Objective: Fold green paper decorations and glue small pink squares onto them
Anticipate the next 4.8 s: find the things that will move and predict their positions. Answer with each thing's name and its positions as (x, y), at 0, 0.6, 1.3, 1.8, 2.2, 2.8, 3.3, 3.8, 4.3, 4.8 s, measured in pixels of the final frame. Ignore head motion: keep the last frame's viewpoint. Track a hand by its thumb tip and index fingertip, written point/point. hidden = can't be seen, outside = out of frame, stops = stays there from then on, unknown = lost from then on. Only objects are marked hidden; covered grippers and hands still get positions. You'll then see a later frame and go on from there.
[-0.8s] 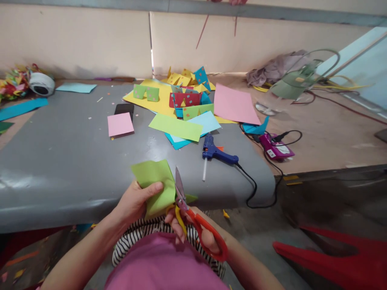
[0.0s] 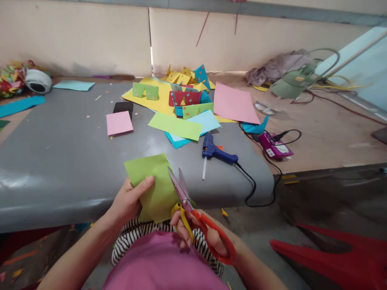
green paper triangle: (150, 213) (146, 209) (145, 211) (154, 214) (161, 209) (160, 213) (160, 215) (160, 216) (110, 177) (124, 140)
green paper rectangle: (153, 184) (151, 184) (151, 186) (155, 187) (156, 187) (157, 188) (157, 189) (155, 188) (134, 141) (141, 116)
red and yellow scissors: (190, 209) (193, 213) (192, 215) (188, 214) (186, 212) (184, 209) (185, 210) (184, 209) (192, 159) (187, 147)
left hand: (154, 176)/(158, 174) (151, 178)/(154, 174) (150, 180)/(154, 174) (157, 187)/(159, 184) (165, 192)/(166, 192) (165, 191)/(167, 190) (165, 193)/(166, 190) (163, 190)/(167, 187) (140, 125)/(136, 132) (141, 99)/(143, 104)
right hand: (201, 233)/(171, 223) (198, 253)/(173, 226) (198, 239)/(175, 230) (221, 236)/(172, 238) (188, 233)/(168, 229) (180, 243)/(171, 228) (193, 234)/(172, 230) (196, 234)/(178, 234) (190, 170)/(197, 165) (187, 156)/(193, 148)

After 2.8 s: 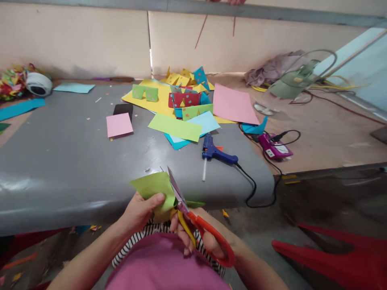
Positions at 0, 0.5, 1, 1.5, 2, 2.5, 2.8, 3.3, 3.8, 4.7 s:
green paper triangle: (161, 215) (161, 217) (160, 218) (113, 178) (125, 142) (135, 143) (136, 139) (134, 141) (146, 123) (160, 157)
green paper rectangle: (157, 189) (157, 190) (155, 189) (125, 144) (137, 117) (153, 115) (162, 125) stops
red and yellow scissors: (184, 211) (185, 212) (185, 210) (193, 160) (187, 149) (195, 136) (204, 129) (199, 131) (197, 128) (197, 128)
left hand: (165, 193)/(167, 192) (165, 195)/(166, 192) (164, 192)/(167, 188) (140, 127)/(136, 134) (141, 101)/(143, 106) (150, 103)/(155, 103) (148, 118)/(147, 115) (138, 132)/(136, 127) (134, 112)/(136, 114) (145, 130)/(149, 131)
right hand: (181, 245)/(171, 230) (193, 236)/(173, 232) (197, 236)/(179, 236) (190, 172)/(197, 166) (187, 158)/(193, 150) (195, 144)/(200, 137) (204, 136)/(207, 130) (202, 134)/(204, 129) (168, 133)/(170, 137) unknown

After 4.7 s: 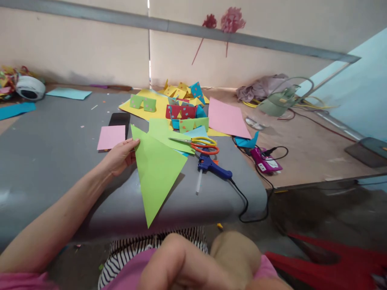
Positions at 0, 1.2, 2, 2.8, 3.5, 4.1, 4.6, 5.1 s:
green paper triangle: (155, 169) (155, 171) (156, 178) (157, 171) (157, 171) (157, 171) (156, 169) (151, 171)
red and yellow scissors: (194, 144) (194, 144) (194, 144) (194, 144) (194, 144) (207, 143) (193, 139) (192, 140)
blue glue gun: (209, 165) (209, 165) (209, 165) (218, 158) (228, 162) (228, 160) stops
left hand: (141, 141)/(145, 143) (141, 142)/(147, 142) (141, 198)/(146, 179) (159, 198)/(160, 185) (159, 200)/(161, 185) (158, 194)/(161, 183) (156, 185)/(158, 181) (156, 183)/(157, 183)

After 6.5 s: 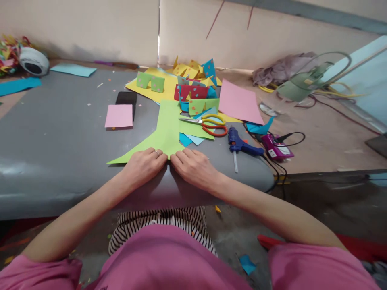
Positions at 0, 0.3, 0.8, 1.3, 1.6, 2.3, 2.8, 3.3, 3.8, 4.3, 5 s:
green paper triangle: (162, 145) (161, 149) (161, 151) (162, 150) (159, 150) (155, 149) (155, 147) (156, 148) (155, 150) stops
left hand: (159, 158)/(158, 164) (155, 162)/(159, 167) (155, 165)/(153, 168) (152, 161)/(145, 165) (144, 160)/(139, 164) (120, 158)/(113, 163) (114, 158)/(120, 149) (173, 189)/(166, 159) (171, 188)/(166, 161) (169, 188)/(167, 163) (168, 187)/(169, 165)
right hand: (177, 159)/(178, 164) (181, 162)/(181, 167) (174, 163)/(178, 166) (175, 159)/(180, 164) (174, 159)/(180, 164) (174, 158)/(180, 164) (175, 158)/(181, 164) (174, 158)/(180, 163) (179, 158)/(185, 163) (188, 159)/(193, 164) (171, 180)/(168, 165)

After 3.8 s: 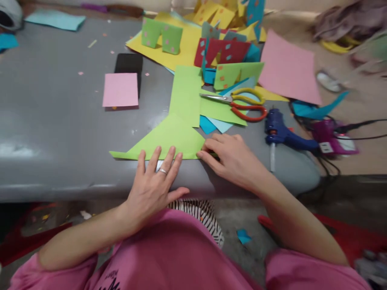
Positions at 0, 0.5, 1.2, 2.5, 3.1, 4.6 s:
green paper triangle: (168, 139) (172, 140) (172, 141) (171, 138) (176, 144) (176, 135)
left hand: (188, 187)/(183, 154) (185, 186)/(183, 156) (183, 185)/(186, 159) (198, 197)/(180, 154) (152, 187)/(136, 152) (161, 148)/(155, 150)
right hand: (199, 151)/(206, 157) (211, 152)/(217, 159) (190, 180)/(185, 160) (192, 174)/(187, 157) (222, 173)/(219, 154) (188, 148)/(191, 152)

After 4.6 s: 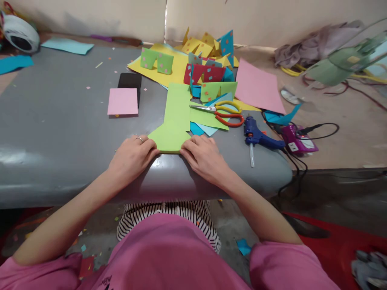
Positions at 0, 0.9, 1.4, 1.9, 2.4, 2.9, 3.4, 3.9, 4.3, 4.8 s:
left hand: (157, 149)/(152, 151) (120, 141)/(123, 135) (175, 162)/(173, 149) (166, 157)/(172, 152) (178, 165)/(174, 151) (139, 172)/(125, 146) (165, 171)/(165, 154) (129, 171)/(130, 149) (163, 172)/(167, 154) (145, 153)/(147, 157)
right hand: (180, 148)/(183, 152) (183, 148)/(191, 151) (184, 148)/(191, 152) (196, 150)/(208, 153) (174, 177)/(175, 155) (169, 178)/(175, 153) (157, 187)/(162, 155) (199, 175)/(210, 148) (189, 172)/(187, 150) (192, 153)/(192, 144)

